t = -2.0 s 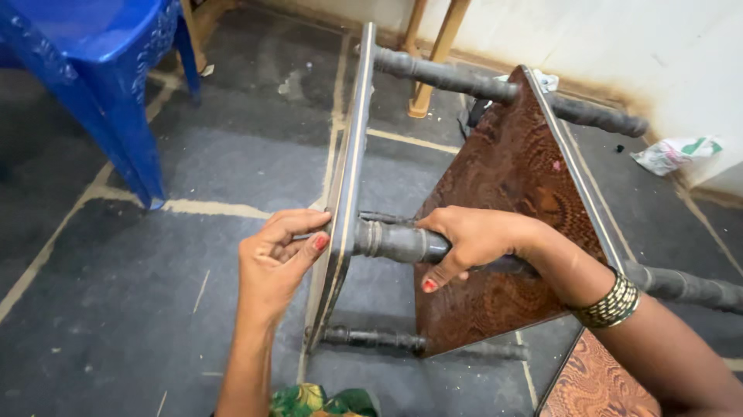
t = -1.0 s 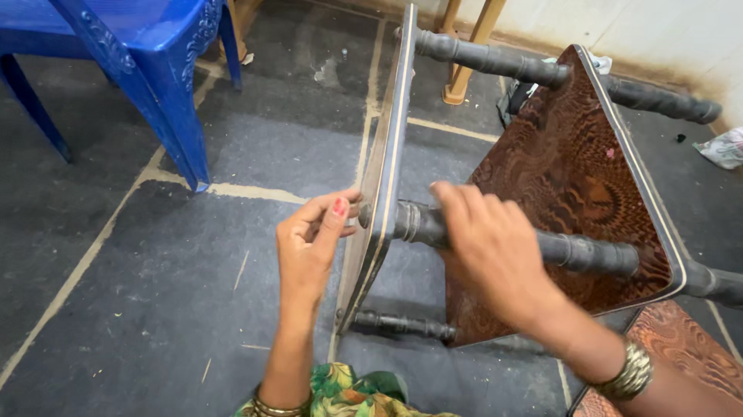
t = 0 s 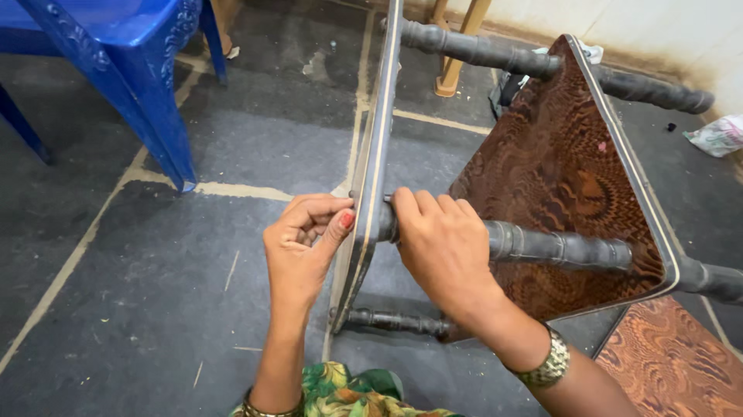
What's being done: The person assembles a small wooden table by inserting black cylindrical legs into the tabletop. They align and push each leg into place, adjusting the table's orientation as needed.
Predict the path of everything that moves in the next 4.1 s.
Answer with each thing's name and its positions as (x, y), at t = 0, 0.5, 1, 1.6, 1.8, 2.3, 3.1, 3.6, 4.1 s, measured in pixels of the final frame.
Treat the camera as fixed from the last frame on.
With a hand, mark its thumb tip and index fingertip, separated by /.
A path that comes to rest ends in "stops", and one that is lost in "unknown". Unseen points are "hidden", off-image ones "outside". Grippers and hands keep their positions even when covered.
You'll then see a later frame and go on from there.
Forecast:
small two-tier wooden table: (499, 191) (487, 189) (501, 175) (516, 184) (517, 180) (510, 180) (512, 176) (514, 182) (507, 183)
black turned table leg: (505, 241) (494, 237) (512, 234) (495, 237) (487, 236) (494, 233) (483, 232) (491, 237) (480, 237)
left hand: (349, 217)/(347, 202) (345, 222)/(339, 201) (380, 240)/(345, 199) (378, 246)/(351, 201) (378, 243)/(354, 199) (367, 242)/(332, 203) (348, 245)/(313, 205) (357, 254)/(322, 209) (448, 315)/(395, 252)
right hand: (406, 221)/(403, 206) (400, 257)/(404, 204) (438, 238)/(434, 206) (458, 219)/(460, 202) (442, 256)/(453, 224) (456, 230)/(454, 202) (465, 237)/(473, 202) (459, 253)/(473, 207) (513, 267)/(545, 222)

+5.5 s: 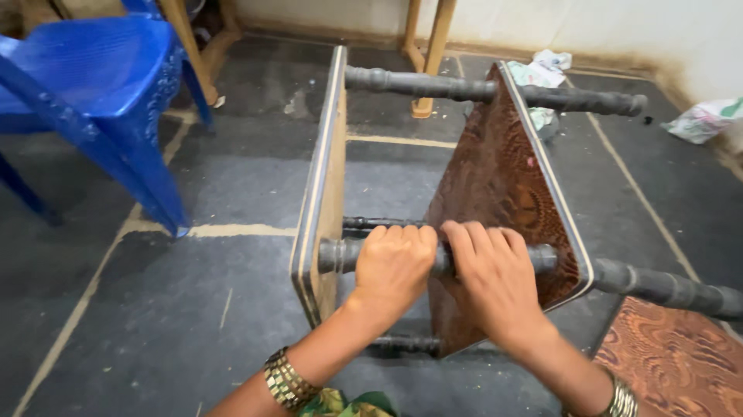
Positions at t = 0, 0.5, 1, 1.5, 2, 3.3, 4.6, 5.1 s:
small two-tier wooden table: (453, 208) (454, 209) (450, 203) (445, 208) (444, 211) (400, 229) (399, 224) (402, 221)
left hand: (418, 247)/(420, 250) (415, 248)/(417, 251) (413, 245)/(415, 248) (390, 299)/(376, 261) (335, 286)/(298, 238) (335, 286)/(303, 251) (320, 289)/(291, 253) (322, 286)/(284, 236)
right hand: (452, 274)/(446, 232) (448, 269)/(451, 231) (453, 258)/(456, 241) (393, 277)/(387, 221) (356, 255)/(361, 236) (363, 279)/(361, 234) (372, 265)/(368, 237) (354, 256)/(347, 233)

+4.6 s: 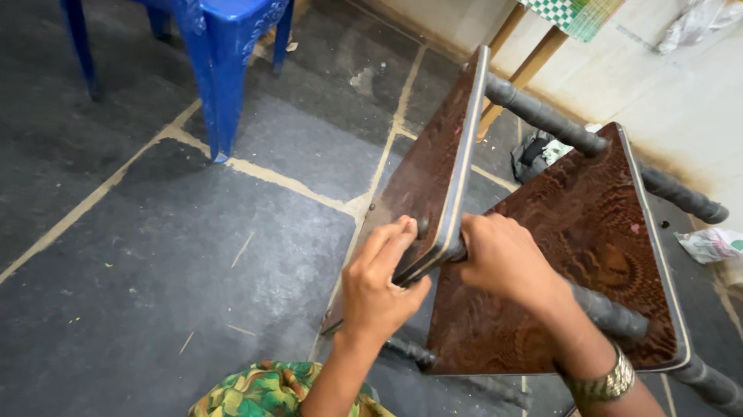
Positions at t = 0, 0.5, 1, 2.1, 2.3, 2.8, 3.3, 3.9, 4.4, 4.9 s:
small two-tier wooden table: (517, 237) (526, 235) (535, 230) (551, 231) (546, 231) (552, 234) (548, 233) (557, 230) (551, 235) (565, 231)
black turned table leg: (546, 287) (549, 280) (558, 279) (554, 279) (550, 281) (556, 278) (548, 280) (558, 277) (617, 261) (617, 261)
left hand: (420, 268)/(416, 224) (417, 265)/(410, 206) (424, 266)/(418, 210) (426, 266)/(422, 213) (424, 266)/(420, 214) (423, 264)/(415, 210) (419, 263)/(412, 209) (402, 266)/(401, 208) (414, 250)/(408, 215) (422, 293)/(437, 285)
right hand: (457, 265)/(462, 238) (453, 250)/(462, 226) (442, 264)/(451, 226) (459, 251)/(466, 242) (447, 258)/(455, 237) (465, 244)/(470, 236) (460, 261)/(463, 245) (459, 248)/(467, 231) (678, 276)/(707, 268) (682, 373)/(712, 350)

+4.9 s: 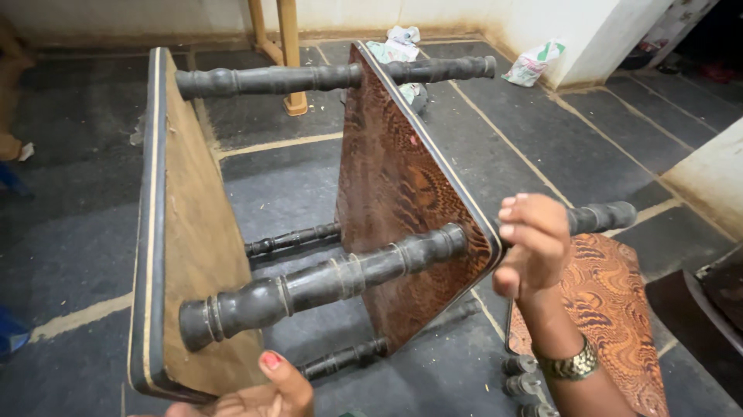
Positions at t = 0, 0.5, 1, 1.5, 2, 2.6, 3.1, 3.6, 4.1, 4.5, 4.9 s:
small two-tier wooden table: (337, 208) (338, 205) (352, 207) (352, 204) (374, 196) (370, 194) (370, 198) (363, 201) (367, 200) (375, 201) (365, 203)
black turned table leg: (331, 281) (331, 281) (331, 281) (297, 283) (308, 278) (317, 272) (325, 272) (325, 280) (332, 278) (339, 271) (332, 282)
black turned table leg: (575, 221) (575, 221) (575, 221) (575, 221) (565, 242) (545, 246) (562, 236) (561, 232) (555, 239) (548, 235) (562, 234)
left hand: (268, 361)/(255, 365) (217, 363)/(220, 333) (194, 366)/(188, 339) (371, 260)/(372, 233) (362, 262)/(366, 260) (363, 260)/(364, 260) (371, 264)/(369, 263) (370, 265)/(372, 264) (376, 264)/(374, 261) (377, 253)/(375, 254) (377, 260)/(378, 261)
right hand: (496, 279)/(509, 232) (467, 243)/(505, 235) (446, 262)/(467, 267) (491, 269)/(529, 258) (558, 233)/(549, 223) (508, 272)/(499, 221) (522, 259)/(503, 235) (526, 261)/(506, 220) (559, 260)/(532, 203) (561, 250)/(531, 228) (567, 255)/(548, 211)

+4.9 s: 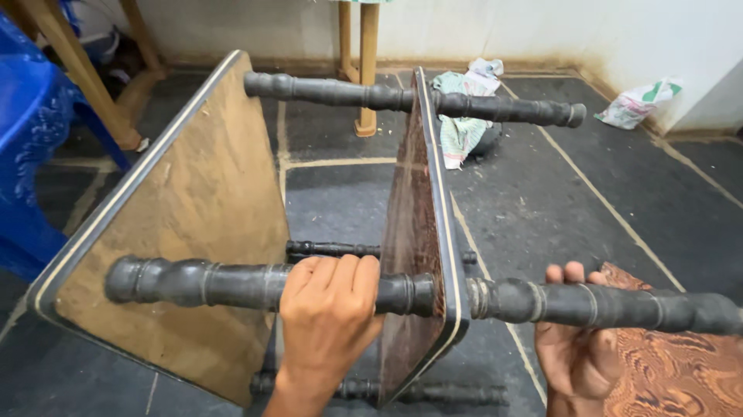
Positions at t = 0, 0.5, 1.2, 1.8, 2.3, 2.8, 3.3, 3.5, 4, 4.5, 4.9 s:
small two-tier wooden table: (375, 226) (380, 227) (389, 222) (384, 225) (384, 228) (379, 217) (376, 223) (378, 221) (383, 220) (390, 217) (395, 220)
black turned table leg: (606, 307) (597, 315) (597, 310) (601, 306) (588, 304) (593, 295) (587, 288) (591, 296) (594, 294) (591, 299) (588, 305)
left hand: (367, 284)/(364, 285) (366, 286)/(363, 284) (372, 278)/(366, 276) (374, 284)/(368, 280) (373, 282)/(368, 280) (373, 271)/(372, 276) (373, 274)/(370, 277) (370, 276)/(369, 281) (371, 270)/(372, 273) (374, 267)/(376, 260) (376, 277)/(376, 252)
right hand: (607, 334)/(594, 276) (608, 345)/(579, 280) (540, 387)/(561, 373) (512, 293)/(524, 306) (501, 327)/(515, 265) (542, 339)/(547, 324) (522, 321)/(522, 270) (527, 329)/(518, 277) (559, 323)/(566, 279) (561, 329)/(573, 262) (592, 336)/(592, 284)

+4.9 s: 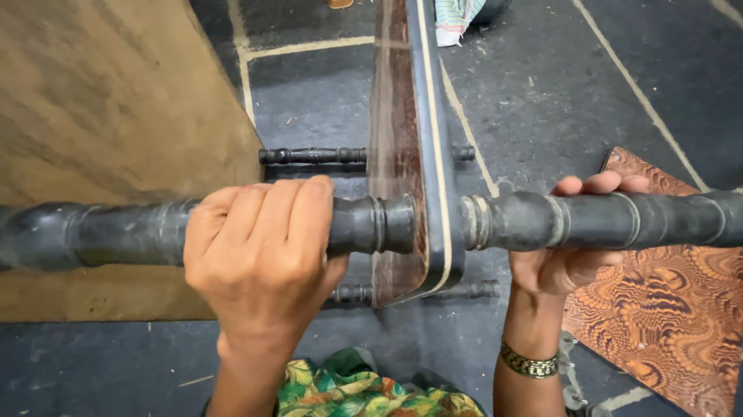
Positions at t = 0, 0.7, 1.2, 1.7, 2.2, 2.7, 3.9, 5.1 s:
small two-tier wooden table: (354, 130) (324, 134) (325, 137) (349, 129) (316, 140) (317, 151) (309, 147) (327, 147)
black turned table leg: (192, 232) (150, 255) (190, 237) (156, 245) (176, 237) (205, 238) (202, 234) (203, 232)
black turned table leg: (615, 220) (624, 222) (630, 223) (669, 232) (619, 219) (621, 238) (625, 249) (614, 219)
left hand: (329, 220)/(320, 186) (311, 233)/(305, 222) (378, 262)/(374, 230) (367, 227)/(370, 222) (377, 209)/(373, 219) (382, 234)/(374, 220) (365, 226)/(369, 219) (367, 225)/(372, 208)
right hand: (616, 260)/(626, 193) (618, 262)/(605, 205) (609, 259)/(572, 229) (475, 229)/(488, 202) (442, 273)/(445, 225) (470, 259)/(459, 232) (462, 241)/(463, 206) (464, 267)/(467, 240)

